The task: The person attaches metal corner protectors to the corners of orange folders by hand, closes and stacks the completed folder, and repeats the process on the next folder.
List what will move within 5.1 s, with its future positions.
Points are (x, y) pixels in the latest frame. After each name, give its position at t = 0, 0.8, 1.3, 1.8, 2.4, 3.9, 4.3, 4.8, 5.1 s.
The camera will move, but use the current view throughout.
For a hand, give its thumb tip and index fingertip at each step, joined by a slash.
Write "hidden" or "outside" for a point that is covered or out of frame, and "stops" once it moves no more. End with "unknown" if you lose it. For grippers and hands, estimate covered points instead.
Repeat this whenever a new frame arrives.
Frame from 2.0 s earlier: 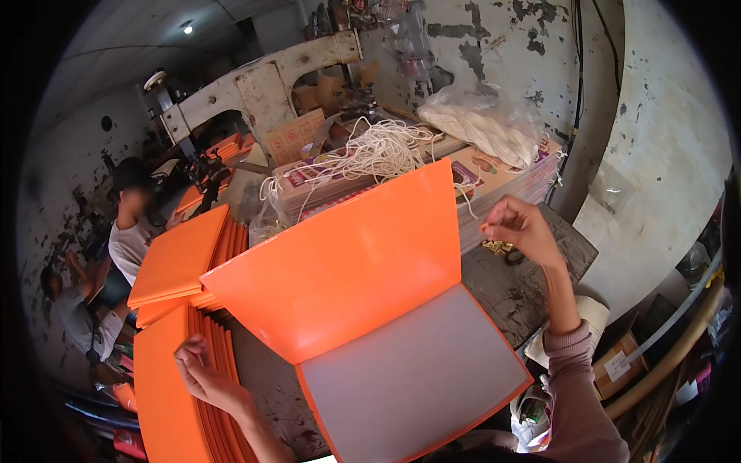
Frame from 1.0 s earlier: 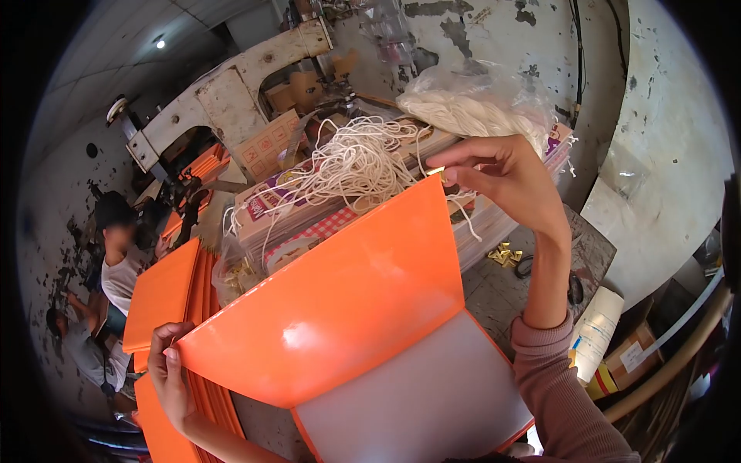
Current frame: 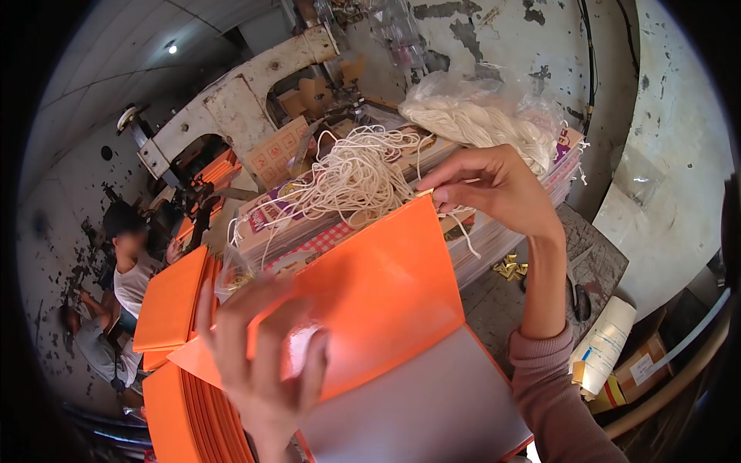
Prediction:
open orange folder with clear sleeves: (382, 375) (390, 366) stops
gold metal corner protector: (425, 192) (426, 197) stops
left hand: (305, 329)/(283, 307) (411, 212)/(401, 203) (411, 211)/(401, 204) (401, 214)/(399, 199) (416, 218)/(412, 203) (403, 224)/(399, 209) (407, 217)/(404, 208) (417, 211)/(407, 198) (419, 210)/(408, 204)
right hand: (441, 197)/(422, 183) (441, 196)/(429, 191) (445, 199)/(433, 192) (445, 197)/(431, 191) (451, 209)/(441, 197) (446, 203)/(439, 195) (441, 202)/(435, 194) (449, 201)/(441, 194) (448, 201)/(444, 194)

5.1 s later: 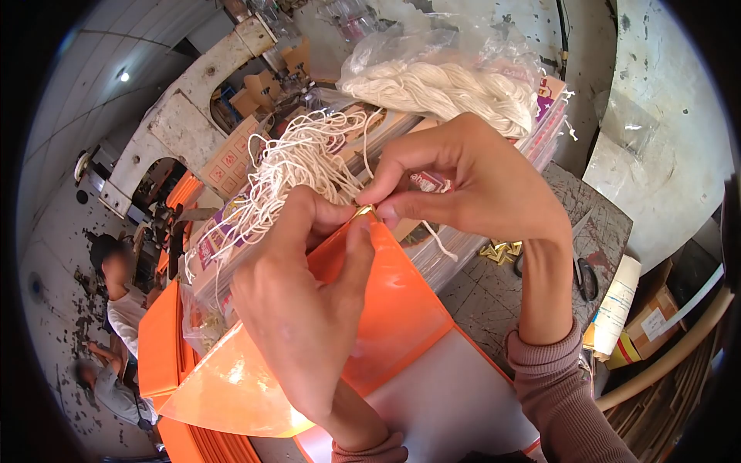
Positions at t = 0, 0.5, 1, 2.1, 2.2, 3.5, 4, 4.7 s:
left hand: (355, 225)/(336, 221) (340, 234)/(333, 217) (358, 220)/(337, 214) (346, 227)/(344, 211) (345, 223)/(341, 210) (321, 234)/(308, 239) (321, 230)/(313, 233) (297, 295)/(282, 277)
right hand: (394, 204)/(386, 195) (385, 207)/(378, 198) (402, 210)/(383, 203) (395, 203)/(388, 203) (396, 201)/(387, 199) (372, 214)/(350, 203) (375, 214)/(359, 209) (453, 211)/(406, 127)

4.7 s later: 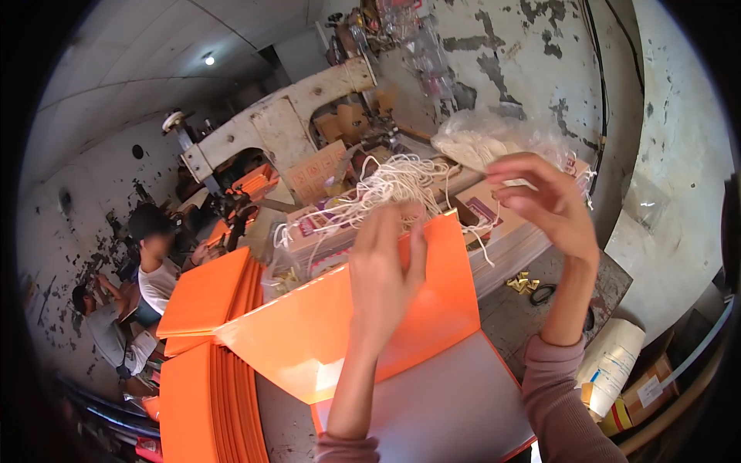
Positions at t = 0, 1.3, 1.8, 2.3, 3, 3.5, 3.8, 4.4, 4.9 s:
gold metal corner protector: hidden hidden (318, 433) (208, 328) (215, 329) stops
left hand: (421, 241)/(421, 227) outside/(362, 460) (331, 432)/(326, 418) (206, 329)/(205, 320) (216, 330)/(215, 320) (217, 333)/(218, 324) (219, 333)/(220, 323) (211, 328)/(219, 327) (211, 326)/(217, 326)
right hand: (505, 208)/(494, 174) (478, 366)/(476, 359) (331, 439)/(326, 422) (334, 286)/(339, 264) (335, 283)/(336, 270) stops

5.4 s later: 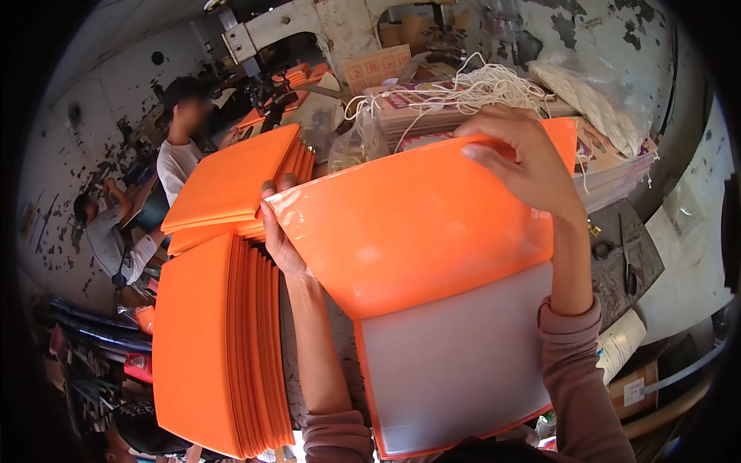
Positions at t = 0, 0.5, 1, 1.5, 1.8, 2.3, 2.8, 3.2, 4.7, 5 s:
open orange folder with clear sleeves: (455, 294) (458, 294) (458, 294) (460, 293) (458, 292) (462, 293) (462, 293) (462, 293) (444, 277) (443, 278)
gold metal corner protector: hidden hidden hidden hidden hidden hidden (578, 225) (587, 258) (585, 383) (585, 382)
left hand: (257, 204)/(270, 200) (256, 198)/(274, 202) (255, 194)/(268, 194) (258, 194)/(265, 202) (258, 199)/(266, 195) (218, 208)/(233, 177) (118, 290)/(123, 257) outside (560, 393)/(585, 375) (560, 394)/(584, 373)
right hand: (469, 154)/(465, 141) (471, 154)/(468, 140) (469, 153)/(467, 140) (472, 152)/(470, 142) (471, 153)/(468, 144) (613, 119)/(606, 91) (585, 231)/(584, 227) (591, 262)/(585, 260) (584, 390)/(587, 380) (586, 388)/(587, 380)

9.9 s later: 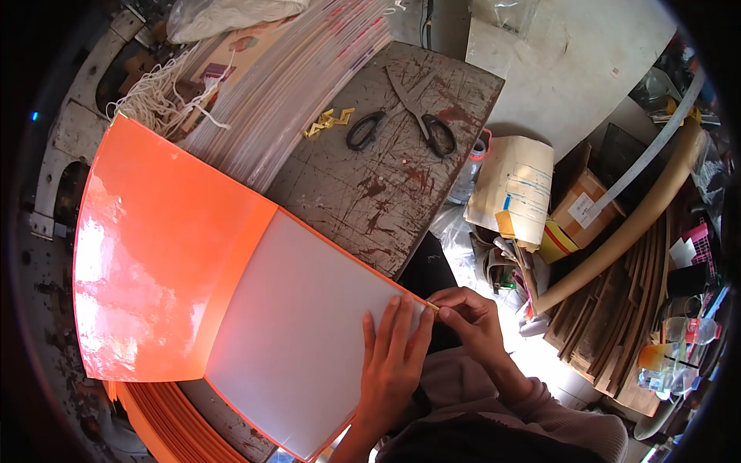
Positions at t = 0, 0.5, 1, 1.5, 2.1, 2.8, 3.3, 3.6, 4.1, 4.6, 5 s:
open orange folder with clear sleeves: (234, 291) (234, 289) (235, 288) (236, 288) (235, 287) (236, 288) (235, 290) (236, 288) (231, 296) stops
left hand: (414, 345)/(426, 311) (415, 346)/(423, 312) (412, 348)/(426, 317) (415, 345)/(425, 323) (415, 345)/(426, 321) (409, 346)/(424, 320) (409, 347)/(428, 315) (410, 346)/(429, 314) (410, 345)/(422, 313) (397, 350)/(405, 316) (405, 343)/(410, 305)
right hand: (441, 311)/(434, 307) (441, 314)/(434, 309) (439, 311)/(434, 316) (442, 306)/(429, 315) (437, 320)/(433, 320) (432, 318)/(430, 315) (435, 317)/(430, 305) (434, 318)/(427, 303) (428, 321)/(424, 295) (438, 318)/(427, 293) (436, 307)/(422, 296)

